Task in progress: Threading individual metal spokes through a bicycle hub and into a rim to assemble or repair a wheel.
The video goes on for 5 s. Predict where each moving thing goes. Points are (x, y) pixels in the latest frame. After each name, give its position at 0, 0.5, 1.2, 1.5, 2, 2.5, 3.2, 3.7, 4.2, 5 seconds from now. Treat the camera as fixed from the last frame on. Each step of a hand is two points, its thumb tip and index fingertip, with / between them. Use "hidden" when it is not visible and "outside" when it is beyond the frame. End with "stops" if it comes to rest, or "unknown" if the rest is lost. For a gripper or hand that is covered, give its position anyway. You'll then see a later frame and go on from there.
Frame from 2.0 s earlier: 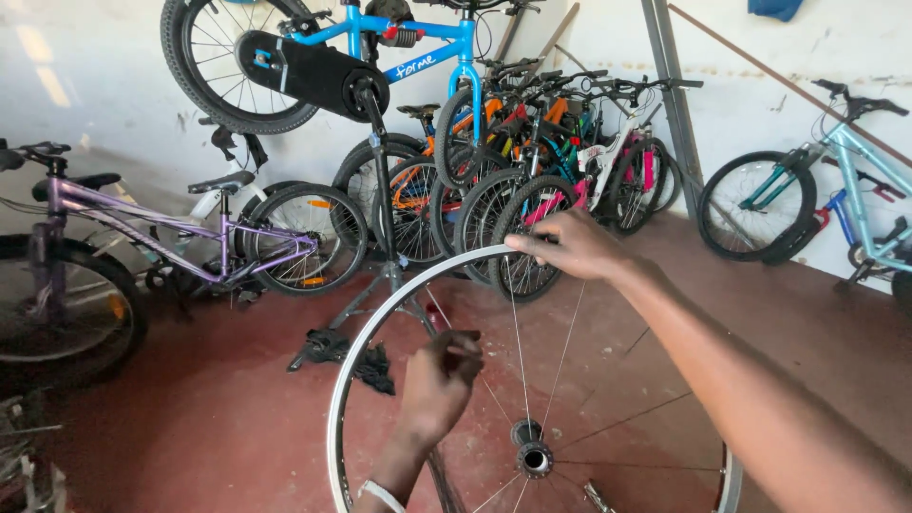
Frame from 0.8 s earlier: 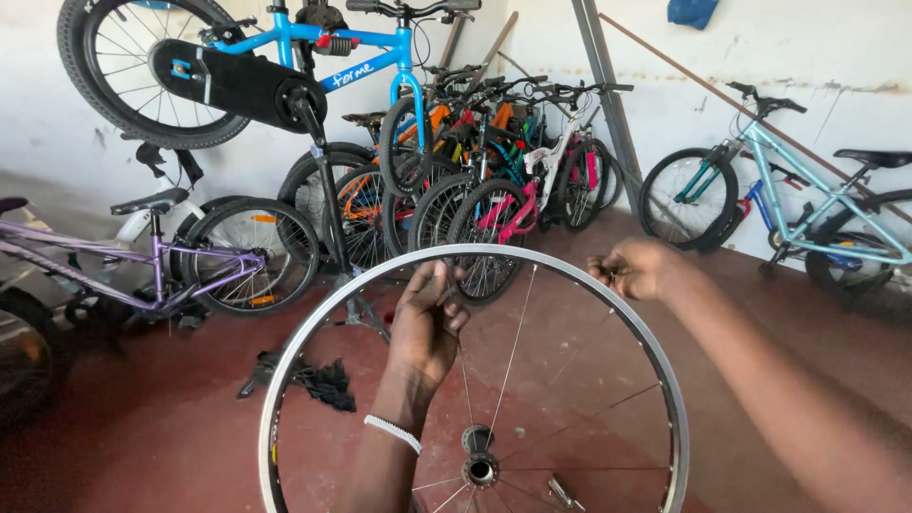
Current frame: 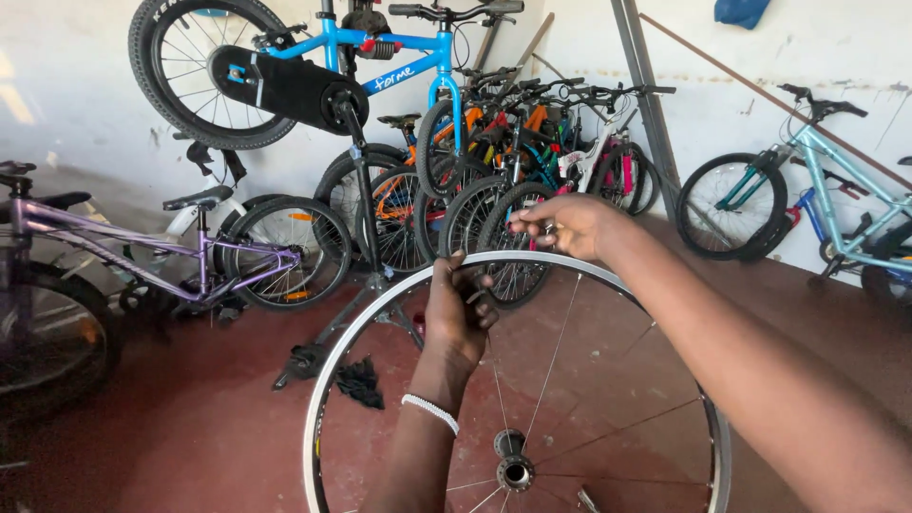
left hand: (458, 250)/(472, 267) (460, 251)/(472, 269) (458, 249)/(472, 268) (459, 250)/(475, 268) (458, 252)/(473, 269) (460, 252)/(476, 270) (460, 255)/(480, 271) (460, 253)/(480, 264) (477, 249)/(485, 256) (487, 247)/(485, 259)
right hand: (519, 215)/(515, 216) (524, 212)/(520, 212) (501, 252)/(494, 245) (498, 253)/(488, 252) (504, 251)/(491, 249) (505, 252)/(491, 252) (498, 251)/(486, 257) (496, 244)/(489, 248) (489, 239)/(483, 246) (492, 246)/(486, 242)

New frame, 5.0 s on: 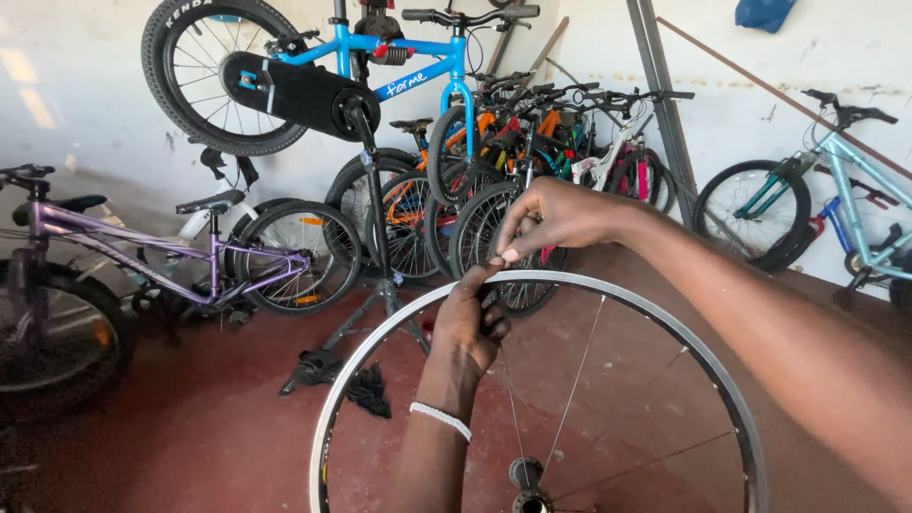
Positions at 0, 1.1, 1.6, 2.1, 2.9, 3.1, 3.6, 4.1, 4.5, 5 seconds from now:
small silver spoke nipple: (504, 262) hidden hidden hidden hidden hidden hidden (502, 288) stops
left hand: (501, 261)/(499, 272) (498, 258)/(495, 280) (496, 258)/(490, 279) (495, 261)/(492, 279) (498, 258)/(501, 274) (499, 258)/(500, 274) (493, 260)/(498, 271) (493, 306)/(500, 289) (498, 310)/(509, 287) (499, 310)/(509, 288)
right hand: (506, 259)/(500, 255) (514, 273)/(507, 270) (512, 273)/(505, 272) (518, 269)/(504, 267) (521, 274)/(512, 269) (520, 276)/(510, 273) (530, 264)/(511, 265) (507, 276)/(504, 272) (510, 288)/(506, 277) (517, 293)/(511, 278)

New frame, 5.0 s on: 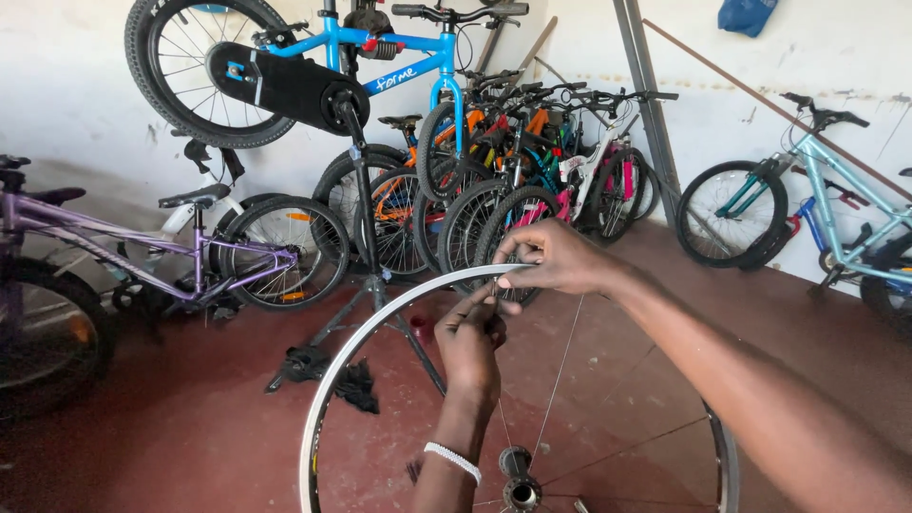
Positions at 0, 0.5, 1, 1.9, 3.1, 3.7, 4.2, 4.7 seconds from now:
left hand: (489, 303)/(498, 281) (493, 302)/(502, 279) (492, 299)/(503, 280) (499, 283)/(495, 282) stops
right hand: (506, 286)/(500, 272) (510, 281)/(499, 269) (508, 281)/(497, 269) (512, 252)/(504, 262) (507, 258)/(504, 264) (510, 253)/(508, 264) (511, 267)/(509, 269) (511, 265)/(506, 268)

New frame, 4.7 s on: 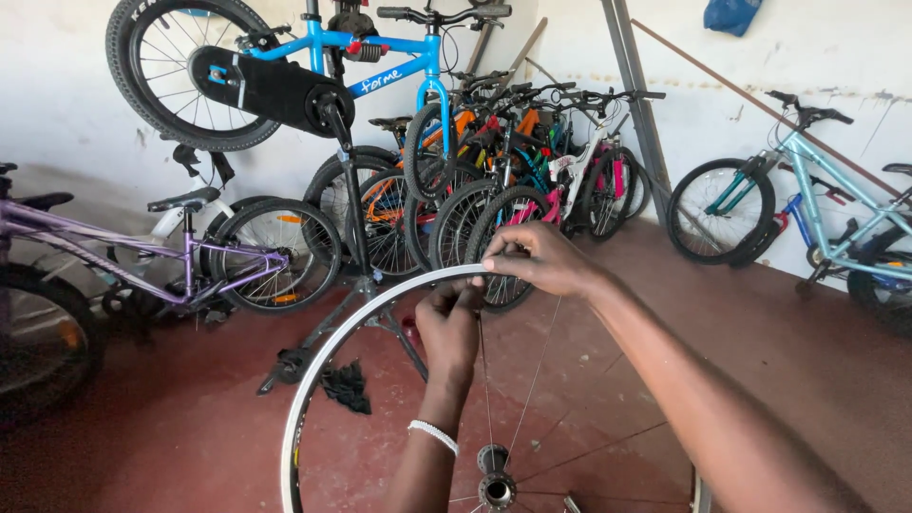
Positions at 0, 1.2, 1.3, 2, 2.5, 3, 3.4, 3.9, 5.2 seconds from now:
silver bicycle wheel rim with hub: (494, 475) (494, 470) (495, 470) (493, 473) (493, 471) (490, 472) (493, 467) (493, 469) (498, 435)
thin metal spoke: (484, 370) (485, 369) (484, 371) (483, 371) (483, 368) (483, 367) (486, 362) (484, 356) (495, 332)
small silver spoke nipple: hidden hidden hidden hidden hidden hidden (481, 280) (480, 277) (493, 255)
left hand: (478, 281)/(481, 286) (478, 278)/(483, 286) (466, 282)/(484, 289) (474, 281)/(483, 285) (481, 281)/(481, 285) (484, 279)/(479, 287) (474, 277)/(486, 278) (503, 387)/(509, 391) (502, 451)/(484, 431)
right hand: (488, 264)/(484, 267) (484, 257)/(498, 272) (483, 258)/(499, 274) (482, 263)/(498, 274) (486, 259)/(501, 274) (486, 257)/(501, 272) (485, 255)/(503, 271) (488, 252)/(501, 263) (548, 224)/(570, 260)

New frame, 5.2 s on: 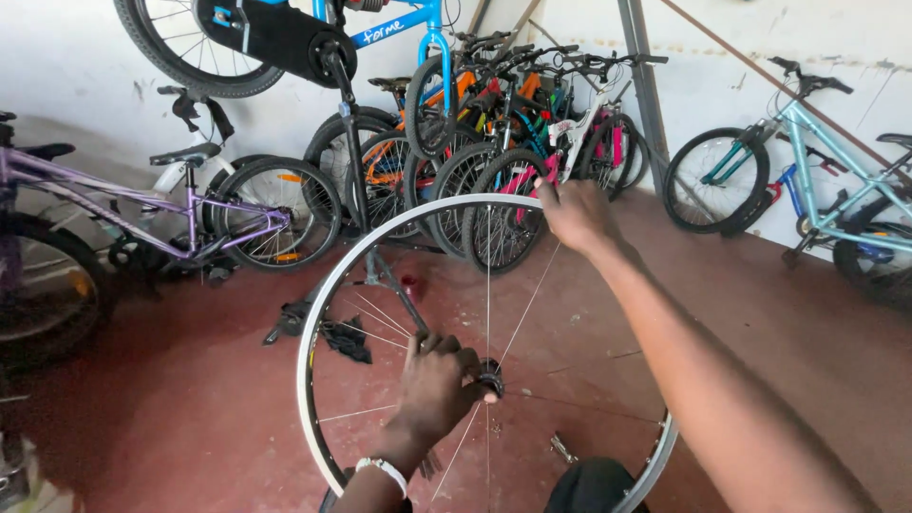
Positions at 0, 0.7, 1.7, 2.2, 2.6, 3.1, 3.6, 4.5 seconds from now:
silver bicycle wheel rim with hub: (489, 379) (487, 388) (482, 363) (480, 373) (481, 379) (476, 390) (479, 398) (483, 399)
thin metal spoke: (489, 285) (527, 298) (546, 289) (554, 302) (575, 353) (569, 364) (570, 371) (571, 372)
thin metal spoke: hidden hidden hidden hidden hidden hidden (490, 336) (488, 311)
small silver spoke nipple: (489, 212) (564, 226) (598, 234) (605, 250) hidden hidden hidden hidden
left hand: (491, 394)/(475, 375) (482, 401)/(463, 375) (490, 377)/(467, 369) (487, 374)/(461, 365) (496, 380)/(497, 360) (487, 411)/(487, 390) (497, 393)/(492, 378) (498, 302)/(505, 305)
right hand: (543, 184)/(562, 220) (627, 222)/(619, 241) (654, 250)/(638, 285) (661, 271)/(645, 303) (658, 278)/(641, 309) (648, 291)/(632, 323) (646, 299)/(633, 336) (650, 304)/(634, 343)

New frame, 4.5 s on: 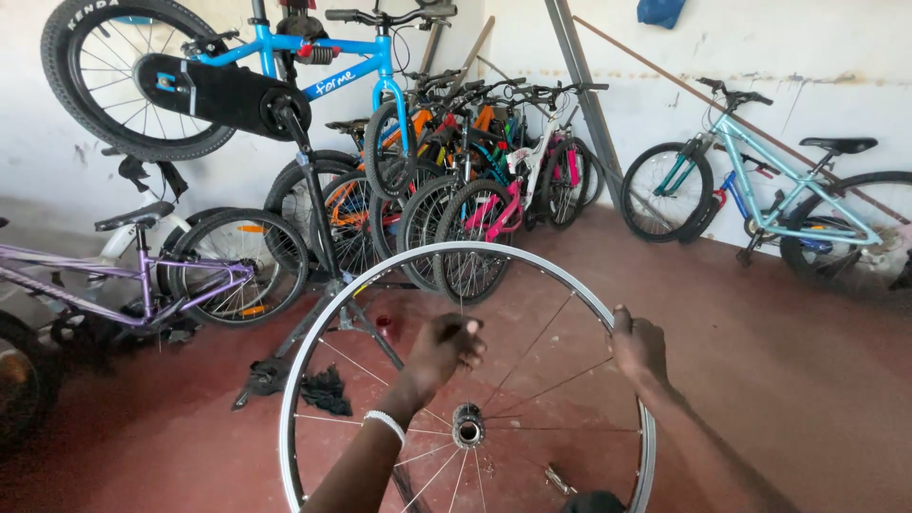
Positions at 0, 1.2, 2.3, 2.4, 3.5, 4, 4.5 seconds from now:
thin metal spoke: (463, 335) (471, 343) (488, 359) stops
left hand: (472, 325)/(479, 326) (466, 235)/(479, 243) (505, 252)/(519, 263) stops
right hand: (619, 311)/(608, 351) (586, 263)/(580, 256) (524, 236)/(523, 238) (528, 234)/(531, 234) (531, 263)/(520, 254) stops

